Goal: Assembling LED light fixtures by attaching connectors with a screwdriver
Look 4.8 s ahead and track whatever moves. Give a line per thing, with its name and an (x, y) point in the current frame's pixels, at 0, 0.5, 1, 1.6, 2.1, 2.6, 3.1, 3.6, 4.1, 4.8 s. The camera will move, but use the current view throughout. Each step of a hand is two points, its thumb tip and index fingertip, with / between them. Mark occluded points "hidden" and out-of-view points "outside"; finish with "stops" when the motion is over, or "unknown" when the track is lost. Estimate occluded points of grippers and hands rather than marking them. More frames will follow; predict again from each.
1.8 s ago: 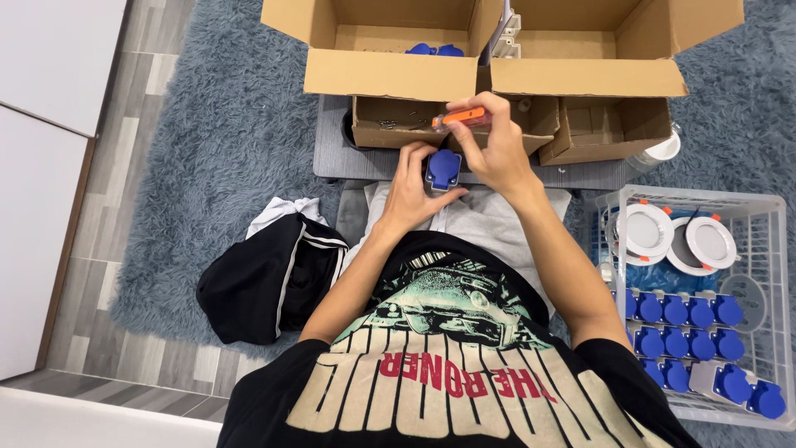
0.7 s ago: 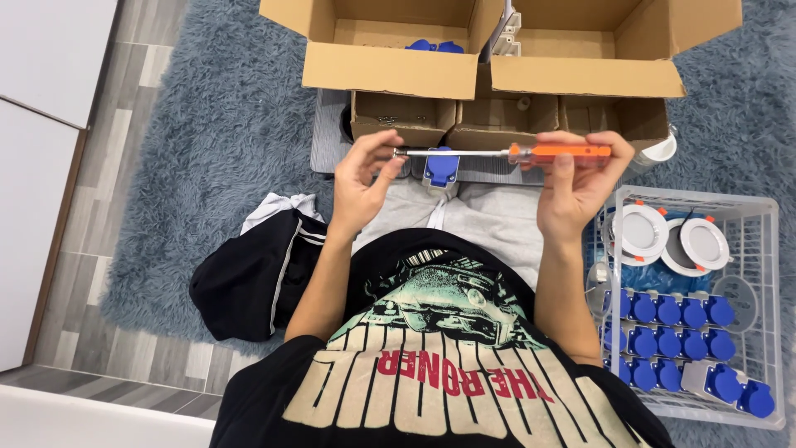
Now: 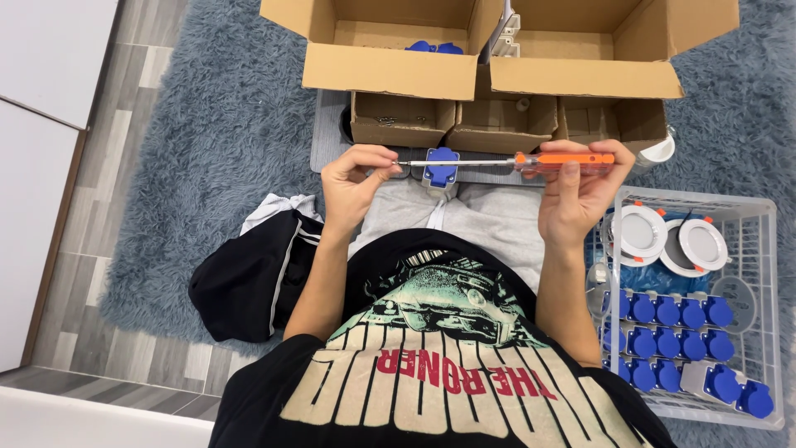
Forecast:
orange-handled screwdriver: (515, 161) (518, 161) (513, 164) (517, 168) (517, 168) (515, 170) (513, 171) (549, 145) (521, 112) (480, 100)
small metal screw: (397, 163) (391, 160) (400, 170) (403, 173) (392, 169) (403, 175) (402, 173) (437, 177) (464, 151) hidden
left hand: (402, 168)/(395, 163) (392, 161)/(395, 155) (395, 172)/(396, 169) (398, 174)/(391, 169) (386, 164)/(384, 164) (406, 181)/(395, 178) (406, 178)/(395, 175) (440, 198)/(425, 153) (459, 195)/(440, 148) (453, 194)/(434, 151)
right hand: (578, 161)/(601, 148) (584, 162)/(605, 149) (581, 163)/(601, 149) (588, 164)/(606, 150) (590, 165)/(607, 151) (587, 165)/(604, 151) (576, 172)/(604, 155) (598, 130)/(675, 90) (559, 86)/(609, 53) (479, 83)/(499, 22)

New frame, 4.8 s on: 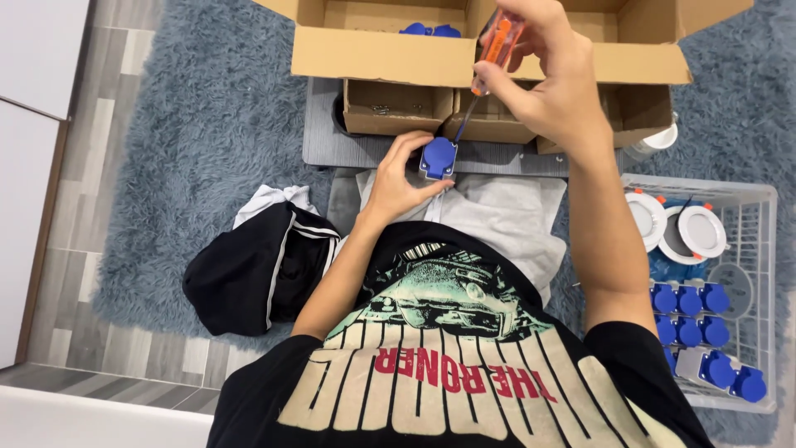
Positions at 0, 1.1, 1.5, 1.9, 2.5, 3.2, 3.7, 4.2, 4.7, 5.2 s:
orange-handled screwdriver: (480, 87) (475, 96) (478, 100) (471, 99) (471, 103) (472, 102) (470, 107) (466, 104) (470, 103) (468, 110)
right hand: (479, 69)/(502, 3) (463, 65)/(472, 13) (472, 87)/(469, 27) (480, 85)/(466, 9) (451, 64)/(470, 28) (450, 69)/(471, 25) (480, 104)/(461, 32) (489, 99)/(464, 20) (453, 68)/(473, 24) (475, 103)/(466, 34)

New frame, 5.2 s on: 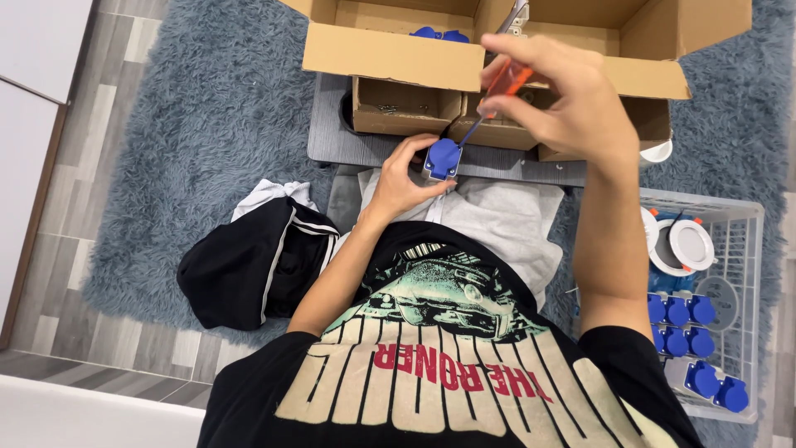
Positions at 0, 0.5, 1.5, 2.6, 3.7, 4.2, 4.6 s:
orange-handled screwdriver: (486, 112) (488, 108) (503, 117) (443, 233) stops
blue-capped socket with white housing: (443, 158) (443, 159) (444, 158) (445, 162) (470, 191) stops
left hand: (450, 184)/(436, 141) (451, 184)/(436, 142) (452, 183)/(436, 141) (457, 192)/(442, 141) (475, 221)/(473, 171) (470, 221)/(471, 159) (466, 213)/(468, 164)
right hand: (488, 107)/(485, 38) (490, 93)/(502, 14) (505, 98)/(559, 39) (441, 225)/(441, 209) (493, 177)/(478, 165) (503, 177)/(486, 162) (463, 198)/(484, 161)

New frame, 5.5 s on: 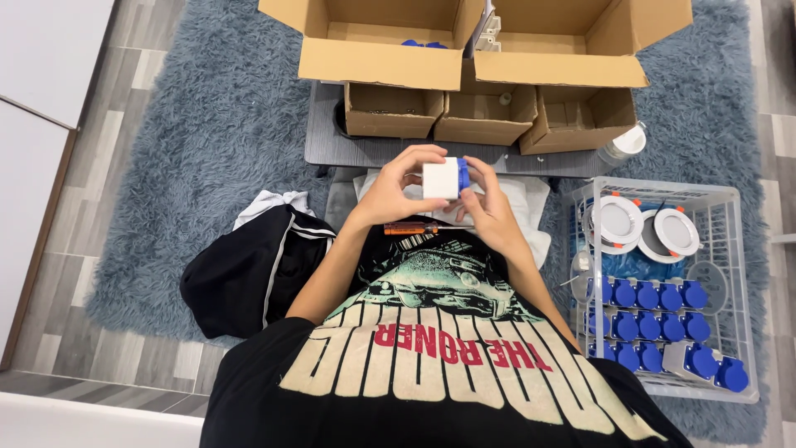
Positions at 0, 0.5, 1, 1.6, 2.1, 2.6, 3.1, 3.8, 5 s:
blue-capped socket with white housing: (445, 179) (444, 191) (444, 189) (446, 191) (451, 191) (450, 192) stops
left hand: (444, 205)/(444, 160) (441, 194)/(447, 165) (446, 220)/(449, 169) (440, 197)/(444, 168) (446, 217)/(449, 167) (439, 195)/(444, 167) (447, 216)/(449, 167) (446, 208)/(447, 171) (448, 221)/(452, 171)
right hand: (463, 189)/(466, 156) (443, 214)/(457, 172) (460, 190)/(459, 165) (440, 215)/(461, 168) (454, 200)/(468, 162) (441, 218)/(462, 167) (461, 197)/(472, 163) (470, 198)/(469, 165) (463, 196)/(466, 168)

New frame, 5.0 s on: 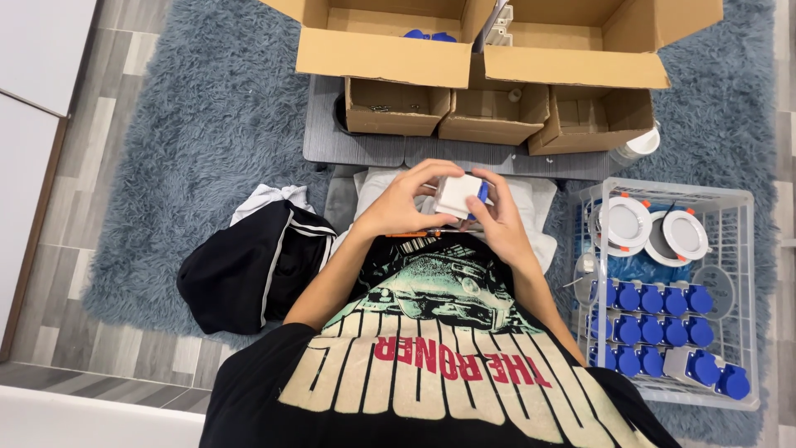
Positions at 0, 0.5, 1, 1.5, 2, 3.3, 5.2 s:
blue-capped socket with white housing: (461, 197) (460, 198) (477, 208) (614, 251) (640, 341) (654, 366) hidden
left hand: (454, 222)/(460, 171) (448, 200)/(455, 171) (463, 236)/(474, 203) (459, 230)/(470, 204) (455, 229)/(465, 202) (433, 43)/(423, 9) outside
right hand: (471, 197)/(475, 167) (451, 222)/(474, 173) (473, 224)/(484, 185) (607, 267)/(625, 228) (635, 350)/(647, 335) (649, 360)/(674, 355) (549, 118)/(545, 109)

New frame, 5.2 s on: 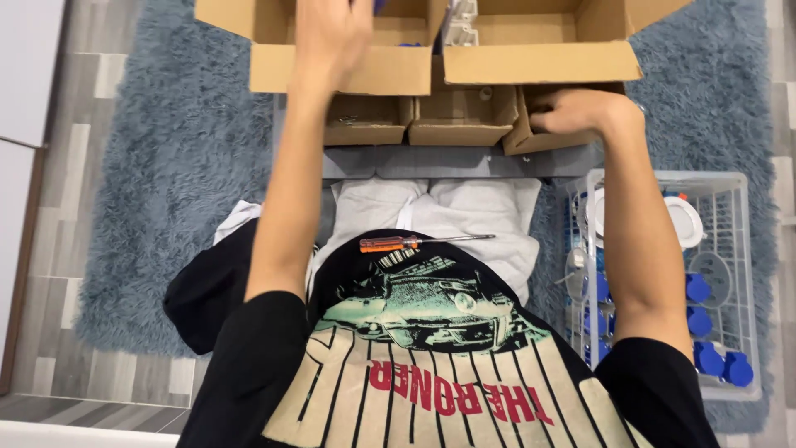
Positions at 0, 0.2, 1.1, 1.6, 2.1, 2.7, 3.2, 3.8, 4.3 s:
blue socket insert with black back: (376, 5) (375, 63) (421, 169) (421, 173) (425, 165) (425, 165) (432, 171) stops
thin black gasket: hidden hidden hidden (516, 143) (448, 189) (433, 176) stops
left hand: outside/(367, 11) (390, 65)/(387, 41) (420, 192)/(429, 165) (429, 197)/(432, 169) (423, 198)/(431, 202) (418, 180)/(422, 183) (418, 177)/(422, 178) (420, 178)/(424, 179) (422, 182)/(423, 184)
right hand: (539, 120)/(536, 109) (548, 129)/(554, 125) (555, 107)/(558, 96) (515, 150)/(533, 138) (459, 187)/(463, 168) (445, 181)/(446, 180) stops

